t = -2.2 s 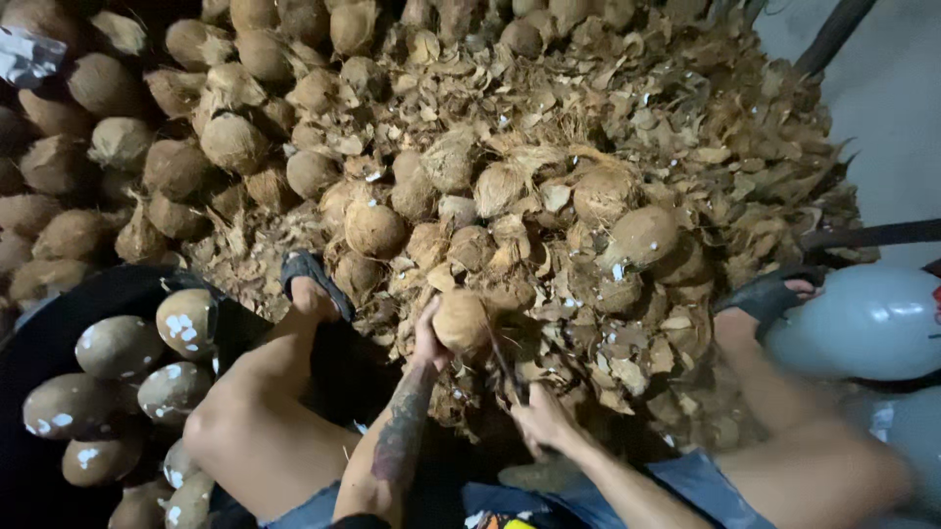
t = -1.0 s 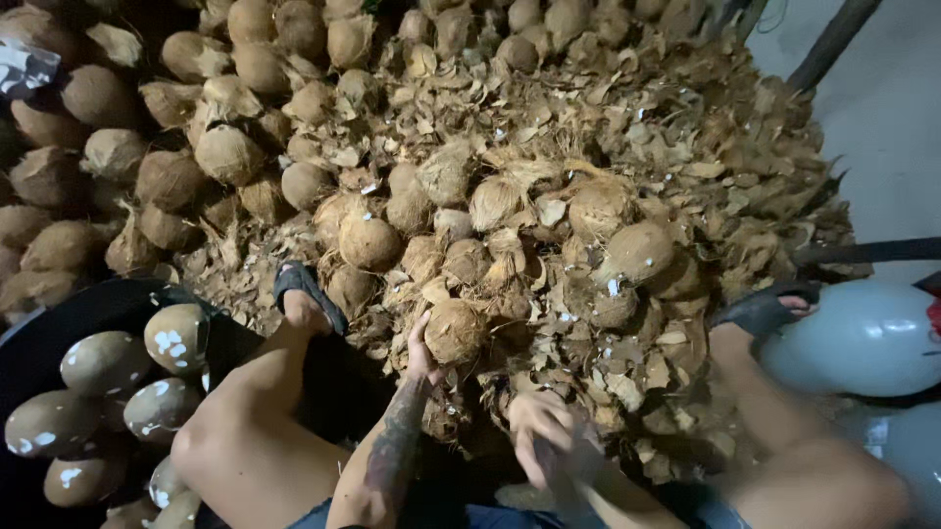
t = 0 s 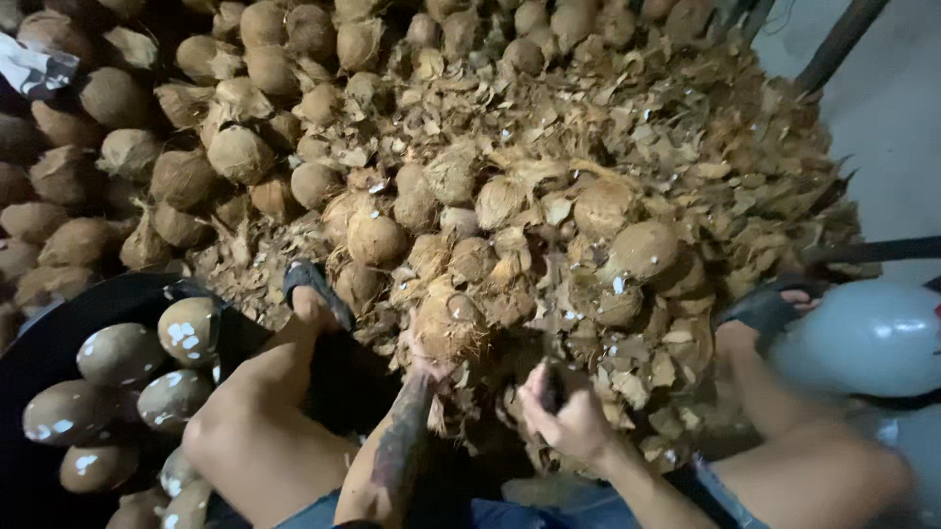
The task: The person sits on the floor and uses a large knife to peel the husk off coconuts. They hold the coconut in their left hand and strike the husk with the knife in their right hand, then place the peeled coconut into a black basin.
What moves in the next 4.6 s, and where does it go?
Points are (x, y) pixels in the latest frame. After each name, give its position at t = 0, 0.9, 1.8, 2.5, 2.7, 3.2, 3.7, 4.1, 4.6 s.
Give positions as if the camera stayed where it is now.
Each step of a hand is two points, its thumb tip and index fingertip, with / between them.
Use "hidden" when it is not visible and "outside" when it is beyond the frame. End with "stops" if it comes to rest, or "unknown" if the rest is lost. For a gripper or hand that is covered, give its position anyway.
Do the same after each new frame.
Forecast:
large knife: (553, 331) (497, 370) (499, 381) (527, 370) (569, 346) (541, 376) (559, 369) (527, 405) (520, 400)
left hand: (412, 315)/(449, 306) (433, 313)/(456, 311) (440, 315)/(459, 313) (434, 310)/(450, 304) (441, 319)/(461, 321) (436, 320)/(460, 318) (428, 315)/(454, 309) (438, 315)/(461, 308) (440, 316)/(461, 315)
right hand: (525, 401)/(534, 414) (505, 431)/(515, 411) (512, 452)/(519, 447) (538, 433)/(543, 443) (543, 437)/(552, 446) (536, 424)/(544, 446) (546, 419)/(548, 424) (524, 447)/(533, 459) (531, 448)/(534, 429)

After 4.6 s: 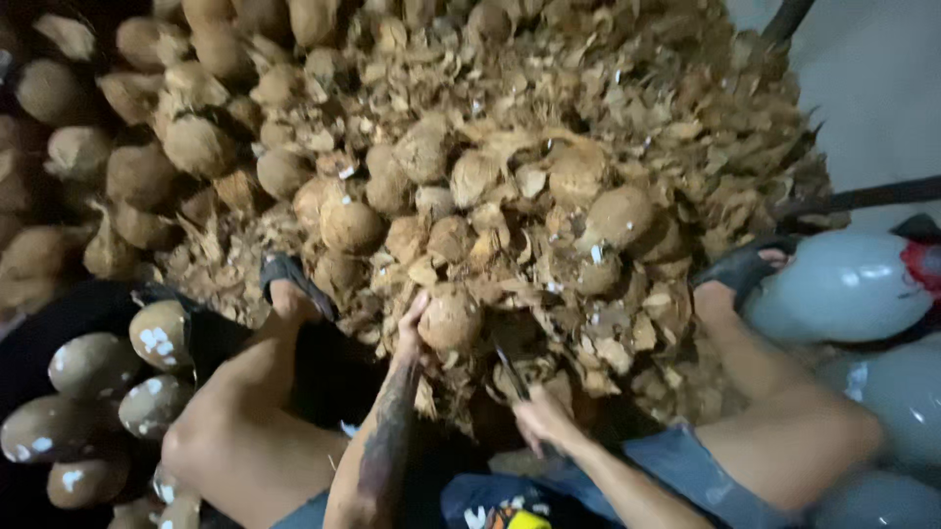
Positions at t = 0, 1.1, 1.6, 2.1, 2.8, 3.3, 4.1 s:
coconut with white nicks: (448, 317) (443, 336) (443, 329) (440, 309) (445, 310) (453, 325) (444, 318)
large knife: (510, 370) (645, 453) (600, 434) (555, 321) (562, 430) (615, 341) (508, 359)
left hand: (424, 295)/(446, 292) (424, 315)/(446, 315) (427, 309)/(450, 310) (419, 294)/(442, 292) (422, 293)/(440, 292) (433, 304)/(449, 306) (415, 288)/(437, 285)
right hand: (524, 415)/(527, 396) (530, 423)/(534, 423) (531, 411)/(544, 423) (560, 370)/(549, 378) (523, 408)/(534, 413) (538, 403)/(539, 412) (516, 402)/(524, 410)

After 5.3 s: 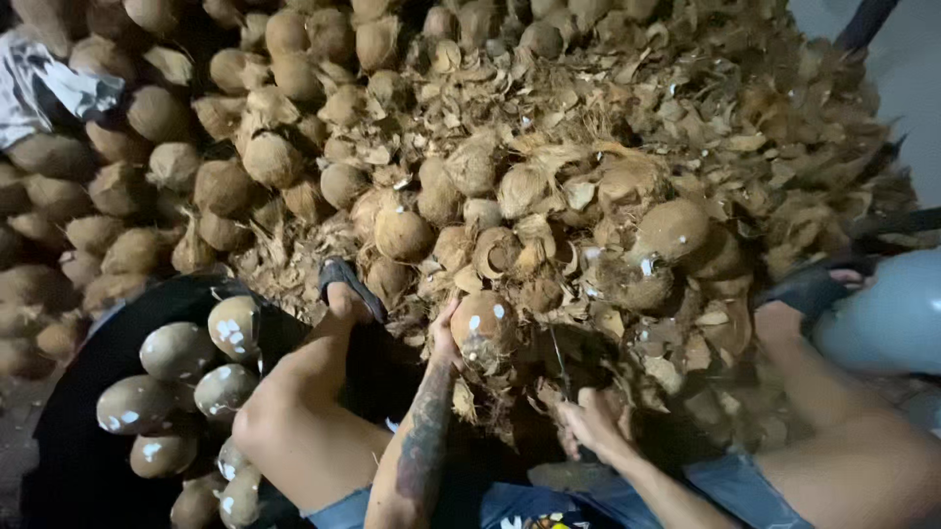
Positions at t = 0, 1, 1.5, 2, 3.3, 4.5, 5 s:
large knife: (562, 367) (524, 365) (528, 362) (636, 435) (556, 380) hidden (547, 352)
left hand: (459, 301)/(475, 301) (479, 296)/(488, 304) (467, 303)/(489, 304) (461, 302)/(483, 304) (468, 307)/(473, 304) (461, 303)/(483, 307) (452, 308)/(469, 307)
right hand: (562, 415)/(569, 426) (537, 411)/(548, 417) (546, 429)/(557, 413) (561, 408)/(563, 406) (556, 420)/(563, 443) (544, 416)/(550, 398) (544, 418)/(545, 426)

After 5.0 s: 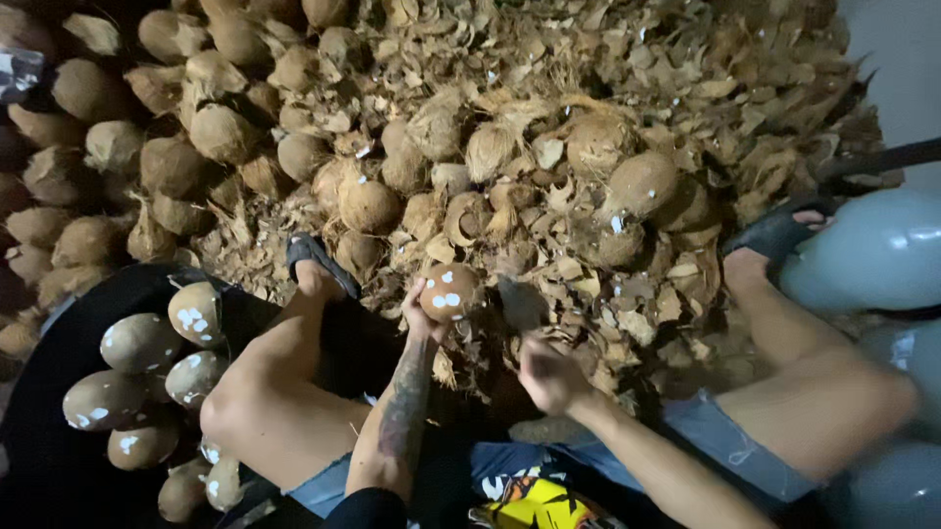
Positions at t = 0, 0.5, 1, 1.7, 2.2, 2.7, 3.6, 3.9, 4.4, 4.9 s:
large knife: (519, 312) (570, 408) (596, 359) (497, 329) (563, 395) (607, 409) (496, 318) (551, 308) (532, 310) (522, 305)
left hand: (421, 275)/(439, 272) (433, 278)/(449, 281) (435, 275)/(458, 279) (448, 279)/(463, 284) (433, 278)/(453, 283) (430, 275)/(455, 278) (423, 270)/(442, 270) (424, 272)/(449, 273) (420, 269)/(445, 267) (430, 272)/(458, 275)
right hand: (519, 376)/(520, 384) (529, 369)/(538, 383) (536, 371)/(535, 373) (543, 385)/(547, 383) (540, 388)/(547, 389) (528, 391)/(536, 388) (531, 379)/(541, 371) (543, 367)/(551, 389) (543, 366)/(546, 362) (538, 367)/(547, 359)

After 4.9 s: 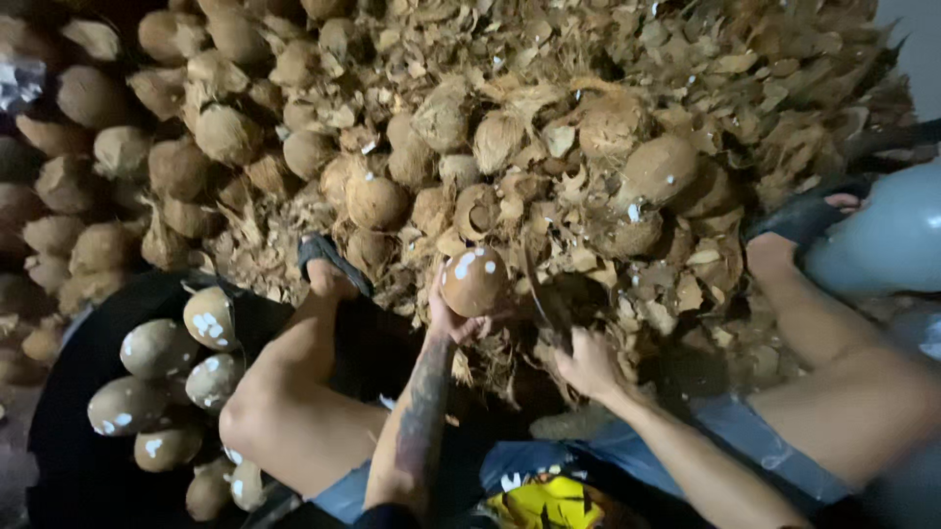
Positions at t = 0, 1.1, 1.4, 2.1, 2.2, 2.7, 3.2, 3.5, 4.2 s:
coconut with white nicks: (475, 281) (481, 283) (473, 288) (466, 284) (464, 284) (532, 247) (506, 123) (487, 179) (257, 352)
large knife: (541, 297) (525, 320) (562, 312) (574, 271) (573, 272) hidden hidden hidden hidden
left hand: (446, 266)/(475, 266) (455, 269)/(478, 266) (440, 267)/(467, 266) (434, 266)/(458, 264) (433, 264)/(459, 262) (478, 214)/(508, 206) (403, 155)/(403, 153) (409, 196)/(402, 190) (336, 199)/(332, 192)
right hand: (559, 359)/(568, 351) (545, 384)/(561, 370) (570, 354)/(579, 354) (580, 319)/(596, 304) (572, 312)/(587, 297) (525, 244)/(558, 218) (497, 167)/(516, 89) (502, 228)/(478, 168) (486, 180)/(478, 155)

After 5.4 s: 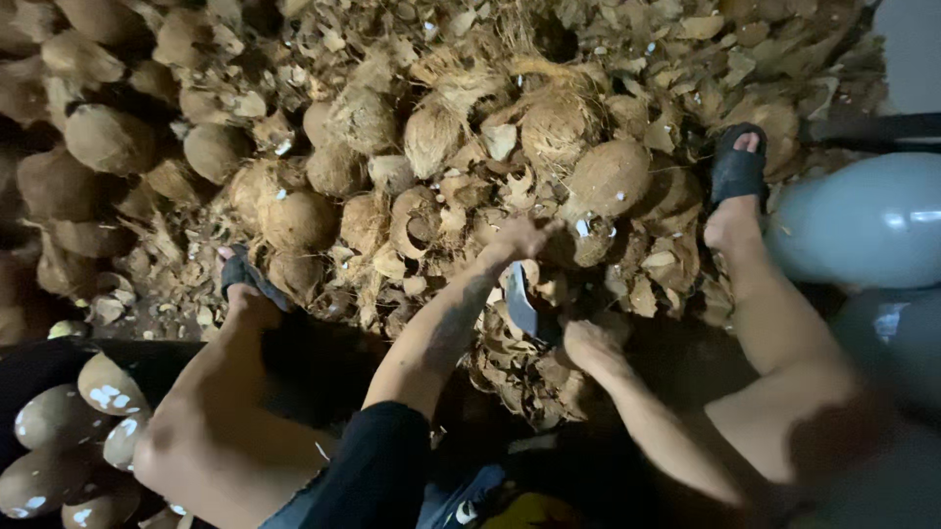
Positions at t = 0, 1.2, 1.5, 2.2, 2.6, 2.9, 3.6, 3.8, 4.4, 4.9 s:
large knife: (523, 304) (467, 292) (492, 312) (538, 495) (450, 423) (533, 478) (497, 319) (479, 340) (479, 340) hidden
shaggy brown coconut: (585, 241) (458, 295) (448, 273) (408, 308) (430, 336) (423, 326) (390, 317) (412, 316) (421, 348) (438, 359)
left hand: (569, 239)/(538, 247) (404, 271)/(381, 293) (360, 280)/(380, 255) (357, 302)/(389, 285) (393, 304)/(417, 299) (389, 303)/(405, 293) (349, 285)/(388, 271) (354, 299)/(390, 282) (411, 312)/(434, 294) (420, 348)/(443, 287)
right hand: (569, 348)/(574, 353) (491, 287)/(478, 307) (497, 290)/(485, 318) (500, 418)/(518, 413) (497, 415)/(510, 435) (492, 414)/(501, 410) (513, 344)/(521, 326) (478, 346)/(474, 312) (411, 307)/(432, 364) (413, 306)/(455, 368)

